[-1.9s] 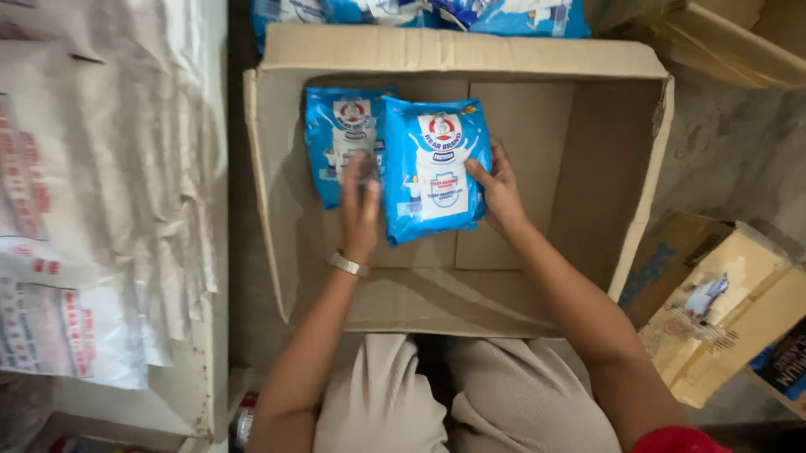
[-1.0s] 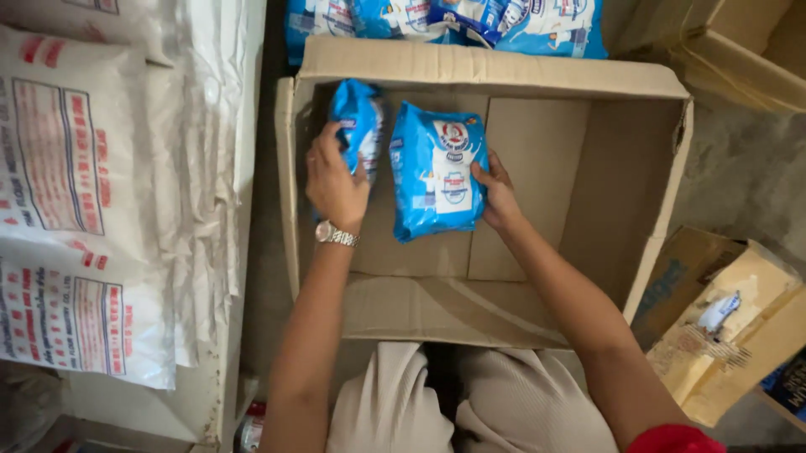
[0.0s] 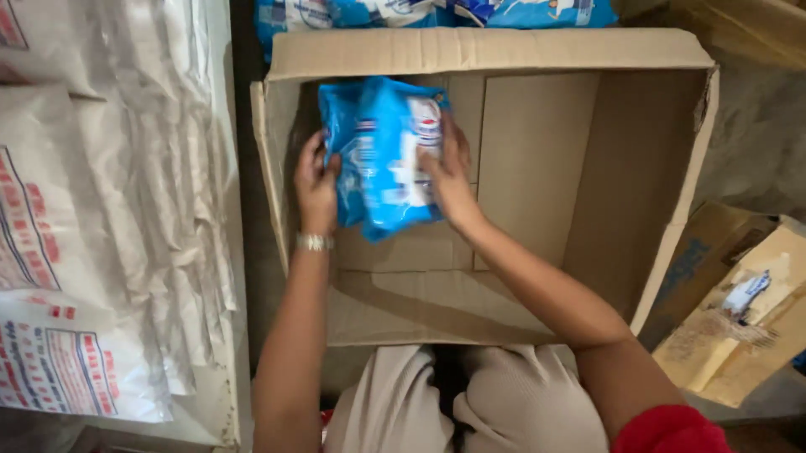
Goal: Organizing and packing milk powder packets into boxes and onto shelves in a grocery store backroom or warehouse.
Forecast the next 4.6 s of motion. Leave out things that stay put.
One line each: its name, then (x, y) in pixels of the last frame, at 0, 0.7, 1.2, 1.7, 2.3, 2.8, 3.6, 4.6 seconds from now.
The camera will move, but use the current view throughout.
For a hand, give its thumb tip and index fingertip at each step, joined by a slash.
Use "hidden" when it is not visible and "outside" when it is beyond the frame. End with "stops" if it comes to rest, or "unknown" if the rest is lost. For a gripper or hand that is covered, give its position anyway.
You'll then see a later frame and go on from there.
light blue Bear Brand milk packet: (401, 157) (359, 151) (339, 160) (341, 153) stops
light blue Bear Brand milk packet: (554, 11) (554, 11) (554, 11) (554, 11) outside outside outside hidden
left hand: (337, 156)/(321, 130) (366, 151)/(350, 113) (370, 152)/(358, 113) (385, 154)/(371, 111) (391, 155)/(376, 113) (472, 72)/(476, 17) (468, 108)/(475, 50) (474, 137)/(475, 104)
right hand: (420, 152)/(443, 112) (392, 152)/(418, 118) (369, 156)/(370, 112) outside (554, 2)/outside (562, 17)/outside outside unknown

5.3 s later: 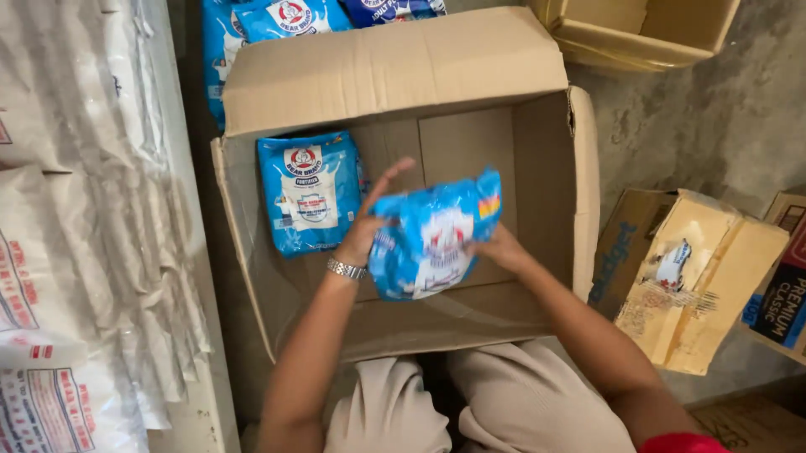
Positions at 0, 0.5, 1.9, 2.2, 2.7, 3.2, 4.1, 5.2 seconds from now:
light blue Bear Brand milk packet: (435, 237) (413, 163) (413, 181) stops
light blue Bear Brand milk packet: (292, 19) (292, 19) (292, 19) (292, 19) (292, 19) (317, 58) (415, 223) (433, 243)
large open cardboard box: (411, 220) (411, 220) (411, 220) (420, 224) (408, 248) (395, 234) (409, 227) (409, 227)
left hand: (395, 224)/(409, 172) (406, 166)/(371, 135) (402, 162)/(404, 110) (388, 132)/(381, 83) (354, 178)/(356, 157) (297, 66)/(285, 79) (375, 257)/(365, 250) (419, 261)/(408, 250)
right hand: (464, 245)/(458, 211) (437, 152)/(458, 129) (443, 140)/(443, 108) (458, 112)/(448, 78) (425, 149)/(418, 141) (419, 132)/(412, 123) (462, 226)/(458, 191) (486, 217)/(466, 203)

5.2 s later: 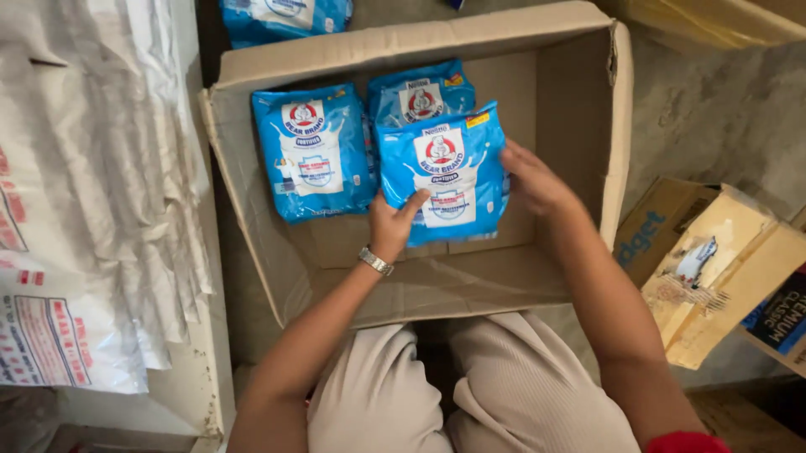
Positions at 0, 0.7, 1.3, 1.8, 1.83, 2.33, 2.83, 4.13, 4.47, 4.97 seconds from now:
light blue Bear Brand milk packet: (442, 176) (408, 111) (408, 107) (420, 70) stops
light blue Bear Brand milk packet: (286, 15) (286, 15) (286, 15) (286, 15) (286, 15) outside outside outside outside outside
large open cardboard box: (422, 176) (422, 176) (422, 176) (422, 176) (422, 176) (422, 176) (422, 176) (420, 145) (412, 148) (402, 150)
left hand: (426, 192)/(416, 182) (408, 208)/(384, 184) (413, 151)/(402, 107) (369, 120)/(353, 82) (363, 108)/(350, 73) outside outside outside outside unknown
right hand: (502, 147)/(481, 137) (453, 74)/(456, 74) (417, 129)/(425, 85) (412, 147)/(413, 104) (413, 146)/(412, 105) (416, 138)/(411, 100) (412, 137)/(408, 100) (409, 56)/(383, 5) (396, 67)/(382, 53) (396, 87)/(381, 70)

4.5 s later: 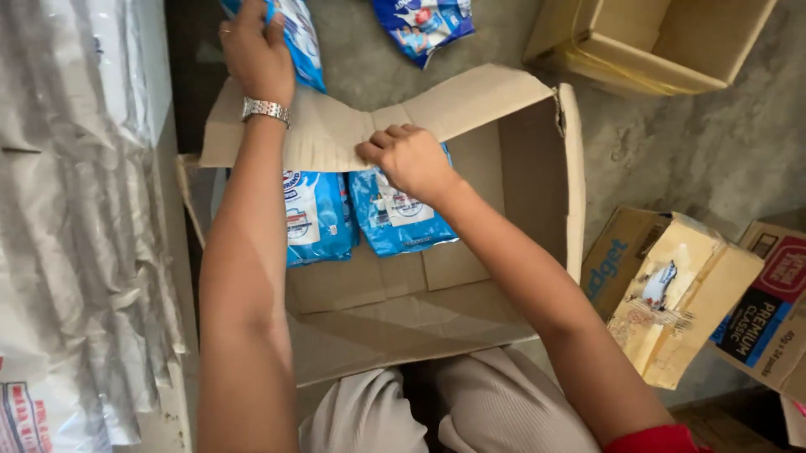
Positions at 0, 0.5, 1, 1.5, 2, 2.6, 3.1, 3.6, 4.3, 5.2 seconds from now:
light blue Bear Brand milk packet: hidden hidden hidden (425, 231) (425, 231) (425, 231) (425, 231) (425, 231) (425, 231) (376, 211)
light blue Bear Brand milk packet: (401, 208) (401, 208) (401, 208) (401, 208) (401, 208) (401, 208) (401, 208) (401, 208) (425, 227) (445, 224)
light blue Bear Brand milk packet: (292, 35) (370, 54) (579, 104) (419, 282) (432, 249) (418, 236) (423, 225) (464, 269) (469, 356) (465, 369)
large open cardboard box: (397, 237) (386, 238) (407, 277) stops
right hand: (379, 162)/(365, 150) (379, 178)/(364, 164) (621, 168)/(522, 105) (455, 310)/(451, 264) (457, 269)/(497, 225) (429, 245)/(431, 208) (472, 216)/(474, 193) (490, 246)/(501, 208) (460, 366)/(429, 337) (472, 197)/(478, 173)

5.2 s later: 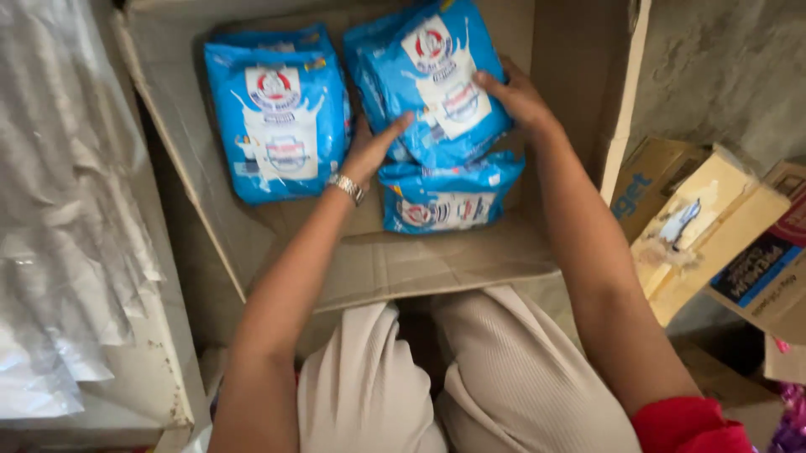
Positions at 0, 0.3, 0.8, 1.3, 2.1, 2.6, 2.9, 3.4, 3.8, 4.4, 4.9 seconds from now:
light blue Bear Brand milk packet: (360, 69) hidden hidden hidden hidden hidden (427, 85) (427, 85) (427, 85) (427, 85) hidden
light blue Bear Brand milk packet: (441, 83) (445, 98) (449, 97) (465, 97) (476, 70) (473, 106) stops
light blue Bear Brand milk packet: (448, 199) (448, 199) (448, 199) (448, 199) (448, 199) (442, 199) (452, 229) (469, 217) (458, 223) (464, 209) (463, 191)
left hand: (406, 120)/(372, 104) (442, 183)/(438, 162) (420, 92)/(384, 55) (432, 94)/(389, 72) (427, 87)/(408, 85) (402, 164)/(376, 146) (412, 192)/(406, 195) (422, 188)/(416, 188) (414, 189)/(401, 175) (435, 179)/(429, 156) (433, 152)/(439, 151)
right hand: (475, 78)/(485, 56) (485, 96)/(485, 47) (502, 135)/(527, 115) (501, 137)/(498, 134) (552, 38)/(553, 40) (517, 155)/(514, 146) (510, 187)/(510, 167) (553, 162)/(545, 169) (546, 165)/(557, 149) (532, 168)/(526, 153) (492, 157)/(501, 152)

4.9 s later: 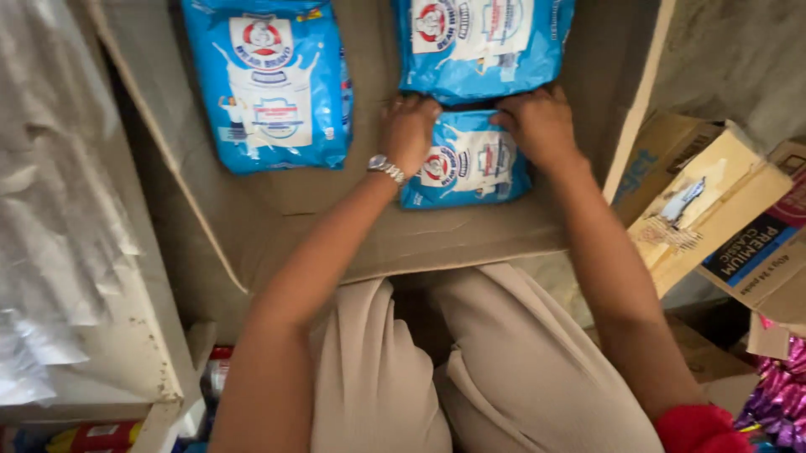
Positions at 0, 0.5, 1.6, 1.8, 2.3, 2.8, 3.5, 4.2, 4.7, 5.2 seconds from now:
light blue Bear Brand milk packet: (267, 83) (267, 83) (267, 83) (267, 83) (267, 83) (267, 83) (264, 99) (283, 59) (313, 73) (273, 31)
light blue Bear Brand milk packet: (466, 159) (466, 158) (466, 158) (466, 158) (466, 158) (483, 157) (464, 144) stops
left hand: (435, 120)/(441, 120) (417, 78)/(392, 58) (428, 69)/(402, 52) (452, 73)/(422, 23) (453, 133)/(431, 70) (464, 203)/(481, 146) (230, 92)/(178, 68) (241, 44)/(227, 51) (263, 78)/(267, 74) (257, 86)/(280, 52)
right hand: (496, 127)/(506, 122) (527, 64)/(552, 21) (554, 39)/(572, 4) (509, 39)/outside (476, 120)/(514, 57) (477, 173)/(524, 120) (359, 166)/(361, 123) (352, 122)/(359, 94) (385, 138)/(395, 92) (340, 12)/outside

